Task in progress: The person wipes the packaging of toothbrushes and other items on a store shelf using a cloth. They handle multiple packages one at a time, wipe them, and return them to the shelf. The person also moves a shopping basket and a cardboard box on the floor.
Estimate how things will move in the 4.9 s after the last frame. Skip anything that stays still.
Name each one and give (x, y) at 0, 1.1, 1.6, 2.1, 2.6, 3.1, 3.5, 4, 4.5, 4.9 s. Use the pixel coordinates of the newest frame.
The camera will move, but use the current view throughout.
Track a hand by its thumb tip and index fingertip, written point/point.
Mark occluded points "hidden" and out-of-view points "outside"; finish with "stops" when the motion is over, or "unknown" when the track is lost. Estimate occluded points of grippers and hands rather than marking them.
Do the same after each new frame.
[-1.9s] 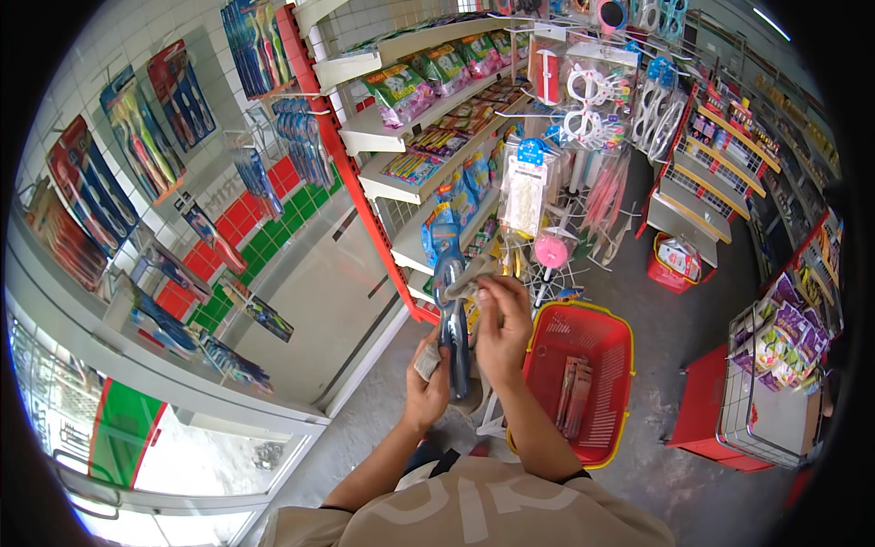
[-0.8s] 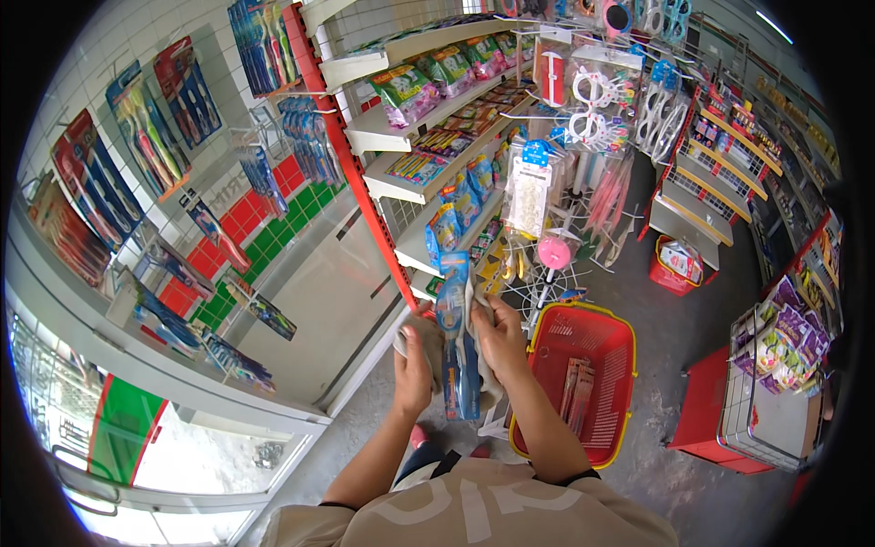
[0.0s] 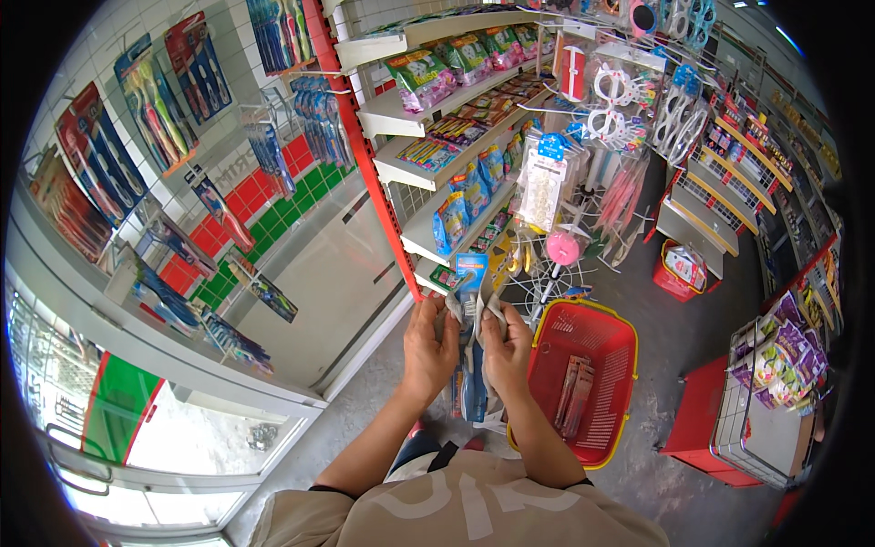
blue toothbrush pack: (472, 336) (467, 350) (487, 334) (471, 333) (478, 329) (446, 324) (465, 338) (455, 345) stops
beige wiping cloth: (481, 321) (479, 335) (501, 324) (486, 312) (492, 315) (474, 338) (480, 298) (458, 313) (469, 312) (471, 307)
left hand: (447, 310)/(445, 309) (445, 315)/(452, 325) (474, 341)/(476, 340) (465, 336)/(468, 321) (469, 347)/(472, 330) (431, 308)/(451, 312) (456, 328)/(467, 316) (451, 337)/(455, 326) (445, 342)/(454, 327) (437, 329)/(456, 335)
right hand: (483, 313)/(477, 305) (478, 337)/(475, 336) (507, 311)/(498, 307) (485, 328)/(507, 282) (488, 328)/(491, 308) (463, 346)/(474, 310) (477, 311)/(475, 284) (476, 320)/(463, 306) (473, 321)/(471, 305) (482, 327)/(469, 301)

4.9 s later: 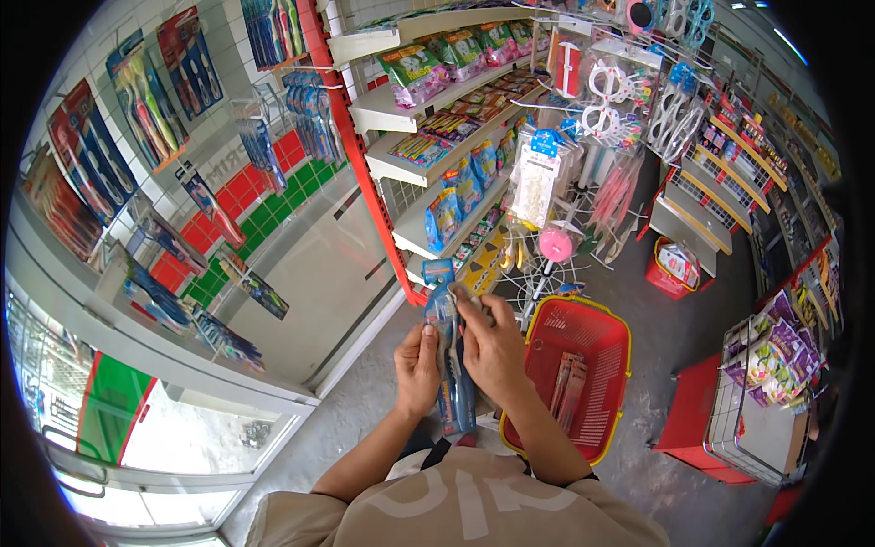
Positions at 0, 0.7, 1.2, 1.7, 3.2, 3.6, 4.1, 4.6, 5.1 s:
blue toothbrush pack: (450, 346) (463, 369) (459, 364) (457, 357) (446, 368) (448, 361) (448, 363) (451, 363) (464, 365)
beige wiping cloth: (462, 304) (506, 330) (488, 322) (480, 352) (476, 362) (476, 359) (490, 360) (488, 353) (497, 351)
left hand: (428, 327)/(447, 332) (452, 352)/(464, 357) (459, 358)/(462, 337) (457, 358)/(459, 331) (440, 358)/(446, 344) (445, 352)/(448, 338) (441, 350)/(450, 336) (438, 347)/(453, 338) (458, 363)/(465, 350)
right hand: (474, 324)/(460, 297) (515, 278)/(513, 263) (482, 305)/(498, 272) (468, 327)/(476, 309) (493, 319)/(474, 302) (490, 317)/(475, 296) (502, 302)/(501, 294) (487, 309)/(485, 297) (496, 306)/(501, 278)

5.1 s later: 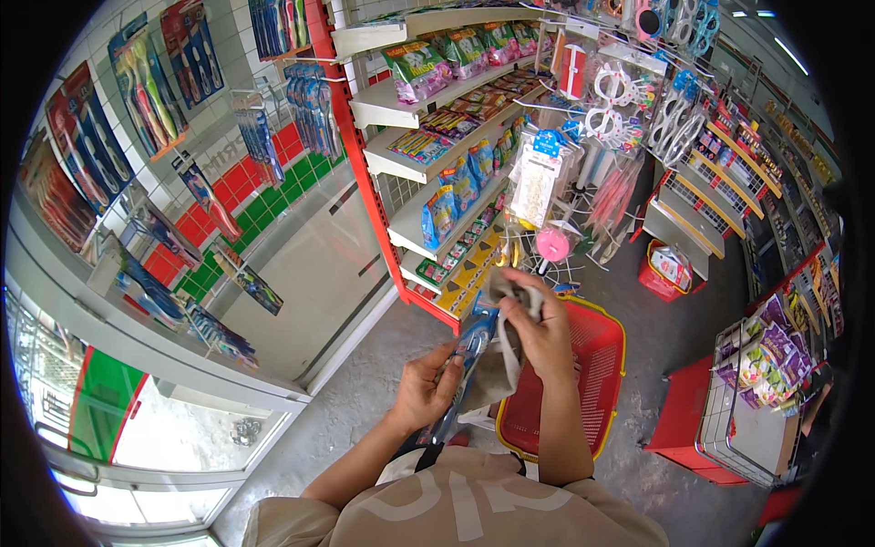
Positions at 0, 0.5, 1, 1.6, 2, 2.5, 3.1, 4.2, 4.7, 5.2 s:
blue toothbrush pack: (465, 362) (467, 353) (464, 354) (463, 350) (463, 348) (460, 356) (459, 353) (469, 344) (466, 343) (442, 334)
beige wiping cloth: (499, 349) (500, 345) (499, 351) (492, 346) (489, 351) (493, 352) (486, 361) (495, 339) (489, 343) (463, 344)
left hand: (459, 361)/(466, 347) (457, 363)/(463, 344) (456, 360)/(460, 338) (449, 363)/(456, 338) (451, 366)/(457, 339) (452, 363)/(456, 340) (451, 353)/(457, 332) (459, 358)/(463, 330) (455, 360)/(462, 331) (434, 357)/(436, 328)
right hand: (499, 303)/(504, 276) (510, 299)/(508, 280) (496, 303)/(496, 290) (506, 324)/(493, 304) (500, 329)/(488, 300) (502, 316)/(495, 291) (498, 318)/(491, 304) (495, 329)/(486, 300) (490, 329)/(490, 309) (458, 328)/(451, 319)

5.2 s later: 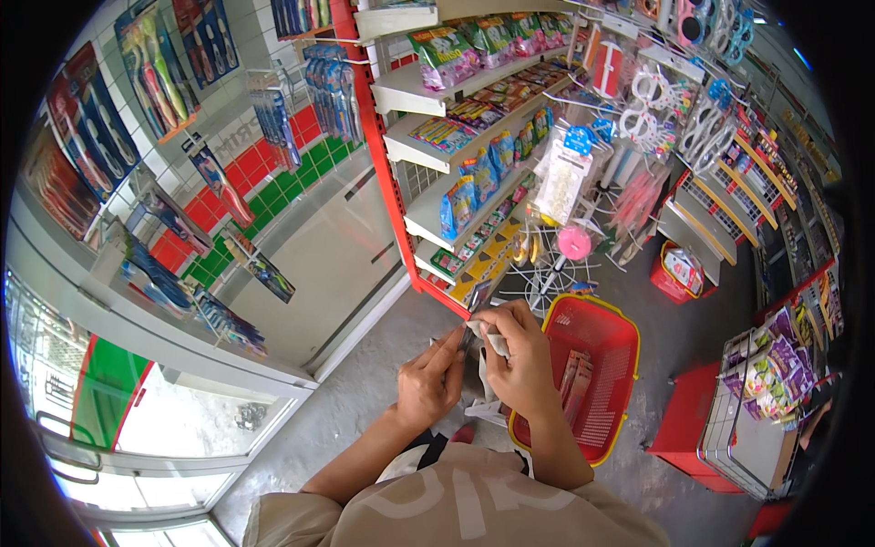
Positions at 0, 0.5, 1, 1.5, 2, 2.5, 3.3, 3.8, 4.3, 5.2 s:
blue toothbrush pack: (466, 334) (395, 271) (354, 215) (364, 162) (365, 148) (376, 145) (376, 137) (383, 103) (359, 94) (349, 104)
beige wiping cloth: (489, 346) (442, 286) (378, 220) (331, 223) (344, 151) (349, 161) (353, 131) (364, 164) (347, 150) (369, 225)
left hand: (456, 356)/(460, 328) (374, 261)/(391, 253) (342, 212)/(354, 210) (313, 169)/(337, 170) (344, 127)/(341, 129) (358, 128)/(357, 120) (349, 131)/(358, 110) (348, 146)/(353, 133) (359, 109)/(352, 103) (332, 167)/(356, 168)
right hand: (485, 330)/(479, 320) (465, 229)/(455, 252) (369, 176)/(366, 174) (370, 131)/(368, 137) (359, 125)/(359, 125) (371, 121)/(370, 123) (372, 113)/(371, 116) (395, 78)/(386, 80) (369, 80)/(366, 75) (389, 240)/(381, 240)

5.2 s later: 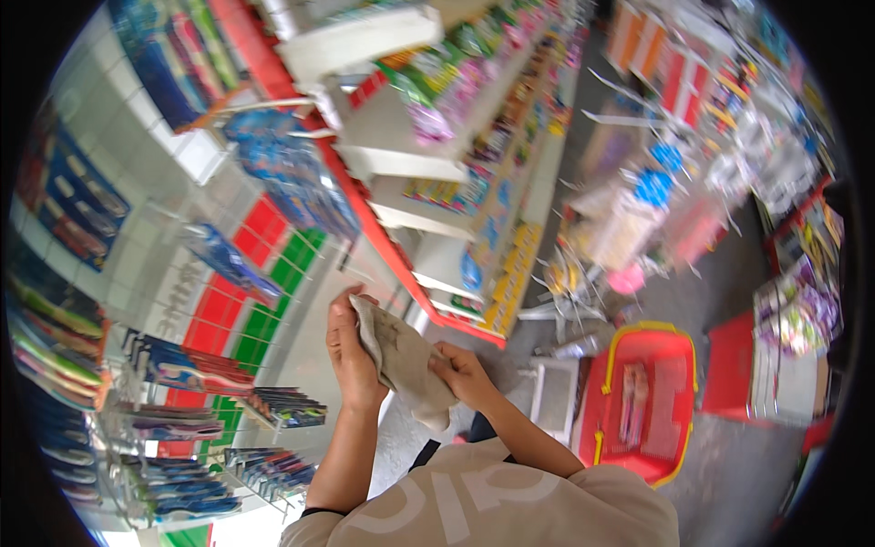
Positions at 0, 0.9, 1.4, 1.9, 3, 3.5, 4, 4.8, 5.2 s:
beige wiping cloth: (405, 360) (582, 431) (600, 435) (617, 418) (611, 478) (669, 431) (633, 447) (675, 430) (673, 438)
red toothbrush multipack: (640, 396) (640, 396) (629, 402) (660, 413) (680, 431) (633, 437) (636, 418) (691, 427) (698, 418)
left hand: (331, 312)/(361, 292) (573, 427)/(575, 413) (583, 438)/(587, 429) (607, 419)/(613, 406) (636, 440)/(643, 413) (597, 444)/(588, 424) (602, 435)/(596, 412) (647, 462)/(641, 447) (635, 465)/(621, 435)
right hand: (429, 357)/(418, 356) (636, 401)/(636, 403) (614, 419)/(634, 418) (637, 437)/(645, 421) (583, 460)/(580, 413) (713, 397)/(683, 383) (641, 481)/(629, 461) (687, 405)/(673, 394) (693, 405)/(680, 394)

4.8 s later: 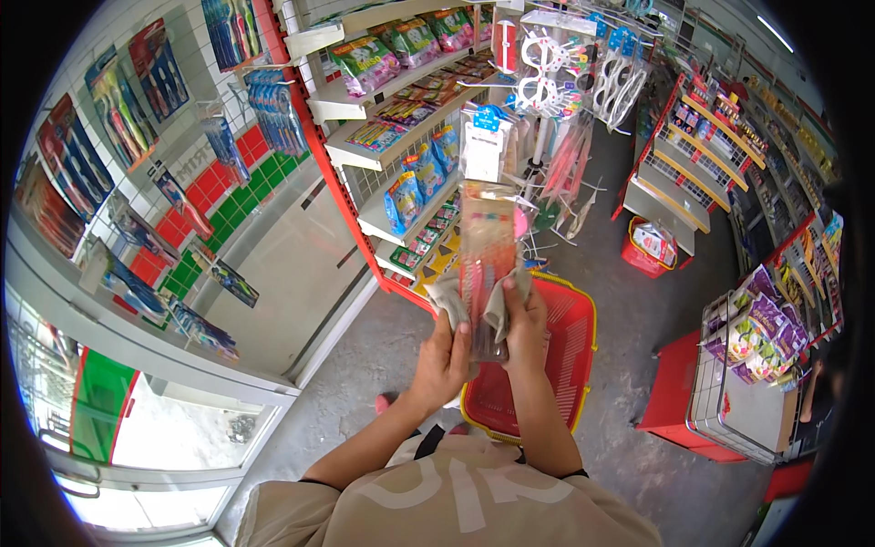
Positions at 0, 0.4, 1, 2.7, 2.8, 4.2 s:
beige wiping cloth: (500, 306) (504, 321) (445, 289) (492, 358) (494, 354) (473, 319)
red toothbrush multipack: (487, 271) (501, 271) (513, 279) (396, 287) (398, 289) (382, 285)
left hand: (461, 324)/(459, 312) (454, 332)/(441, 297) (401, 255)/(440, 254) (350, 265)/(408, 237) (353, 266)/(411, 238) (334, 255)/(382, 228)
right hand: (509, 278)/(500, 273) (522, 286)/(510, 277) (543, 298)/(534, 282) (501, 314)/(493, 292) (498, 307)/(492, 284) (437, 323)/(425, 306)

